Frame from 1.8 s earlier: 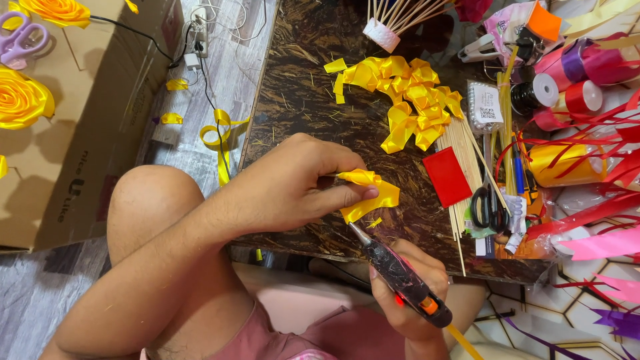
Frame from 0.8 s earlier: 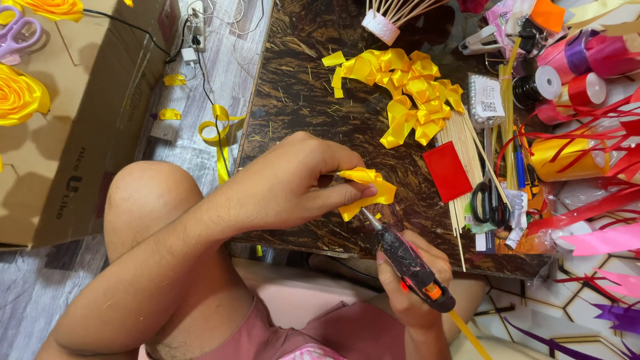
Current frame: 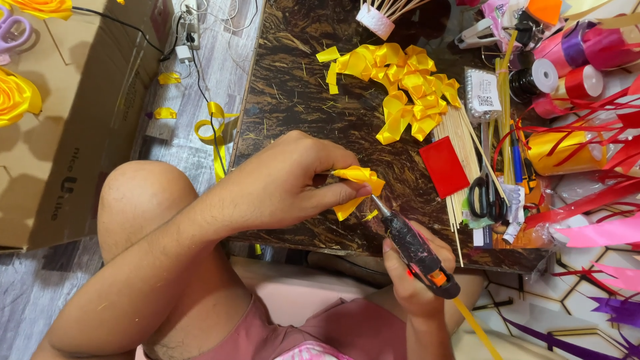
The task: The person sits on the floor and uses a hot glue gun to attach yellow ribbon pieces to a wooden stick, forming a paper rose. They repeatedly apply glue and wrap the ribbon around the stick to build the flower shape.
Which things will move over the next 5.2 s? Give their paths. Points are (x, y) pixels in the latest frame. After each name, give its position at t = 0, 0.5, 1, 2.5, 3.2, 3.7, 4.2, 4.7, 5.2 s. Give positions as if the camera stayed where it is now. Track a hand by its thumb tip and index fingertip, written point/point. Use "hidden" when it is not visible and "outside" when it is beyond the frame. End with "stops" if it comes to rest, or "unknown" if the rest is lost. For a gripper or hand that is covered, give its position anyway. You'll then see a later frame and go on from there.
black hot glue gun: (416, 253) (423, 247) (387, 229) (422, 251) (432, 258) (438, 256) (432, 259) (427, 259) (426, 256)
wooden stick with yellow ribbon rosebud: (346, 174) (346, 178) (332, 108) (349, 165) (368, 167) (363, 170) (353, 175) (355, 179) (358, 178)
folded yellow ribbon petal: (360, 193) (366, 199) (392, 160) (317, 91) (345, 171) (336, 172) (338, 179) (341, 181) (346, 178)
left hand: (372, 190)/(327, 193) (371, 195)/(342, 200) (375, 142)/(370, 164) (300, 81)/(294, 87) (339, 152)/(355, 151) (331, 152)/(350, 147) (333, 157)/(353, 156) (337, 156)/(358, 155) (333, 152)/(364, 139)
right hand: (388, 240)/(391, 244) (394, 237)/(396, 230) (338, 216)/(347, 205) (366, 249)/(388, 253) (384, 252)/(401, 261) (380, 248)/(405, 258) (376, 251)/(403, 260) (374, 251)/(399, 262) (374, 248)/(397, 259)

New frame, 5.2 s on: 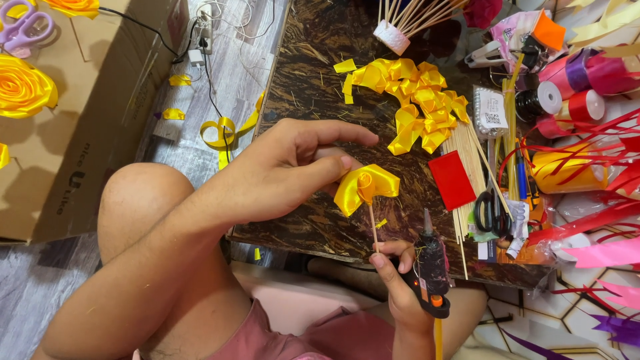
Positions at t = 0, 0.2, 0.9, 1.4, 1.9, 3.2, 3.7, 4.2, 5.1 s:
black hot glue gun: (431, 268) (431, 268) (434, 269) (439, 273) (443, 276) (433, 279) (439, 274) (442, 275) (427, 279)
wooden stick with yellow ribbon rosebud: (366, 188) (367, 189) (381, 186) (395, 183) (411, 177) (384, 166) (385, 167) (392, 205) (386, 244)
folded yellow ribbon petal: (364, 186) (366, 186) (384, 185) (406, 186) (425, 178) (403, 168) (402, 173) (412, 210) (401, 246)
left hand: (353, 159)/(383, 149) (351, 166)/(385, 145) (368, 194)/(401, 138) (383, 210)/(411, 144) (409, 212)/(422, 144) (390, 185)/(393, 141) (391, 183)/(404, 140) (387, 236)/(433, 171) (377, 262)/(424, 230)
right hand: (379, 258)/(402, 270) (380, 258)/(402, 270) (381, 258)/(402, 270) (384, 256)/(407, 271) (391, 252)/(411, 271) (388, 245)/(396, 269) (386, 251)/(405, 267) (386, 269)/(414, 279) (377, 289)/(400, 291)

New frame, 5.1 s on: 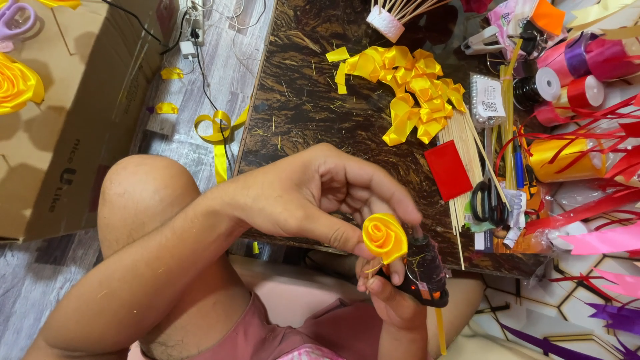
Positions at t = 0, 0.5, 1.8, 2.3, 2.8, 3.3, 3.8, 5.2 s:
black hot glue gun: (423, 270) (417, 271) (412, 267) (411, 254) (411, 213) (409, 215) (404, 215) (407, 221)
wooden stick with yellow ribbon rosebud: (380, 236) (375, 256) (345, 227) (333, 302) (376, 233) (369, 208) (358, 172) (355, 173)
folded yellow ribbon petal: (392, 238) (383, 258) hidden hidden hidden hidden hidden hidden
left hand: (367, 255)/(416, 222) (359, 272)/(398, 261) (345, 243)/(366, 227) (344, 304)/(363, 300) (386, 237)/(406, 211) (394, 212)/(391, 209) (390, 193)/(363, 187) (382, 219)/(402, 180)
right hand: (372, 281)/(396, 282) (367, 290)/(365, 260) (360, 273)/(387, 273) (367, 258)/(385, 262) (374, 222)/(358, 185) (370, 224)/(385, 224) (363, 223)/(379, 227) (361, 229)/(382, 229)

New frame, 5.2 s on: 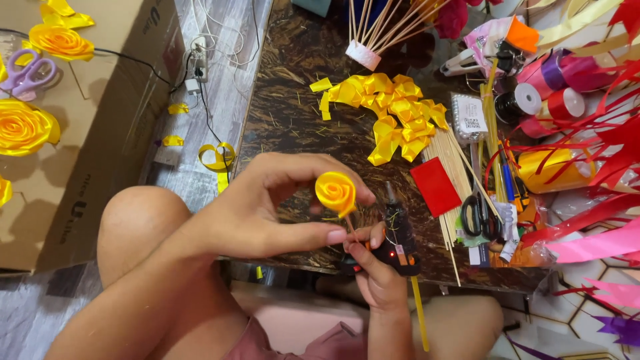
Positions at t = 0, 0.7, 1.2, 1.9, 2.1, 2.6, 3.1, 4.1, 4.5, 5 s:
black hot glue gun: (397, 238) (396, 233) (392, 240) (401, 238) (375, 232) (432, 245) (385, 287) (362, 295) (363, 293) (369, 284)
wooden stick with yellow ribbon rosebud: (336, 193) (170, 93) (312, 65) (314, 233) (276, 259) (280, 222) (264, 189) (273, 204) stops
folded yellow ribbon petal: (343, 92) (343, 92) (346, 93) (364, 248) (330, 278) (352, 235) (320, 195) (323, 215) stops
left hand: (346, 235)/(365, 198) (234, 65)/(217, 63) (348, 81)/(324, 76) (356, 225)/(358, 224) (328, 256)/(330, 248) (327, 232)/(327, 228) (311, 189)/(306, 195) (315, 210)/(312, 214) stops
right hand: (352, 247)/(373, 247) (358, 234)/(370, 238) (352, 241)/(365, 246) (371, 246)/(372, 255) (341, 255)/(352, 251) (362, 245)/(397, 248) (347, 277)/(353, 282) (334, 275)/(352, 301) (336, 276)/(344, 294) (339, 268)/(351, 290)

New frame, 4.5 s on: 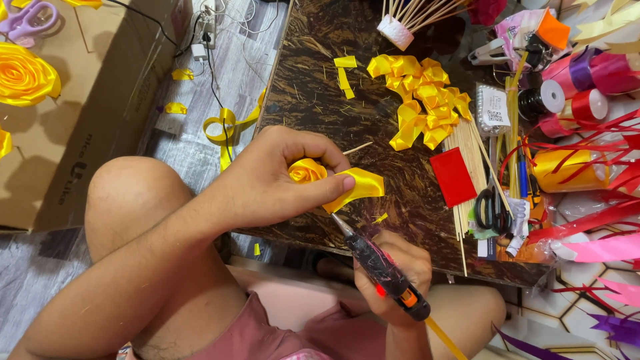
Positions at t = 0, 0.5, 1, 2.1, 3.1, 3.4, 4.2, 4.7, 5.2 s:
black hot glue gun: (385, 271) (391, 264) (397, 260) (422, 243) (438, 234) (449, 235) (432, 227) (431, 234) (427, 234)
wooden stick with yellow ribbon rosebud: (307, 172) (307, 172) (307, 174) (301, 188) (369, 198) (383, 185) (351, 174) (350, 186) (347, 191)
folded yellow ribbon petal: (358, 187) (358, 187) (358, 187) (350, 216) (334, 135) (340, 147) (341, 181) (343, 190) (342, 193)
left hand: (353, 181)/(345, 189) (352, 181)/(345, 189) (352, 183)/(344, 192) (348, 210)/(340, 213) (323, 131)/(321, 118) (330, 148)/(355, 113) (342, 157)/(361, 157) (341, 155)/(364, 170) (339, 163)/(364, 176)
right hand: (357, 253)/(365, 272) (361, 245)/(371, 268) (367, 242)/(383, 268) (391, 236)/(398, 228) (390, 233)/(404, 243) (395, 229)/(417, 239) (375, 220)/(400, 232) (374, 225)/(399, 238) (373, 227)/(397, 240)

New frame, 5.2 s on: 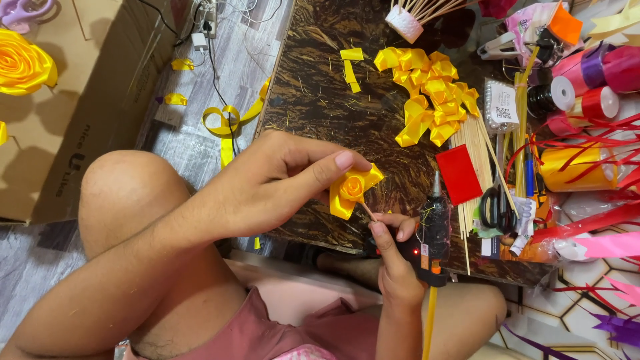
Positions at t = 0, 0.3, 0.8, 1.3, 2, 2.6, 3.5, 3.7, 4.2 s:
black hot glue gun: (433, 232) (433, 232) (436, 233) (431, 235) (431, 238) (436, 238) (427, 234) (424, 235) (413, 237)
wooden stick with yellow ribbon rosebud: (352, 187) (352, 189) (363, 185) (356, 185) (368, 167) (373, 155) (389, 207) (389, 217) (381, 235)
folded yellow ribbon petal: (350, 190) (352, 193) (363, 187) (365, 184) (380, 165) (388, 159) (407, 213) (401, 219) hidden
left hand: (349, 159)/(372, 173) (350, 177)/(373, 174) (326, 209)/(386, 171) (343, 205)/(382, 153) (363, 189)/(387, 141) (373, 170)/(399, 129) (379, 236)/(423, 199) (380, 241)/(421, 210) (367, 258)/(396, 236)
right hand: (378, 224)/(402, 237) (378, 225)/(401, 237) (380, 226)/(404, 239) (378, 227)/(401, 241) (379, 220)/(396, 239) (383, 219)/(389, 232) (383, 244)/(400, 246) (381, 252)/(395, 251) (367, 255)/(367, 244)

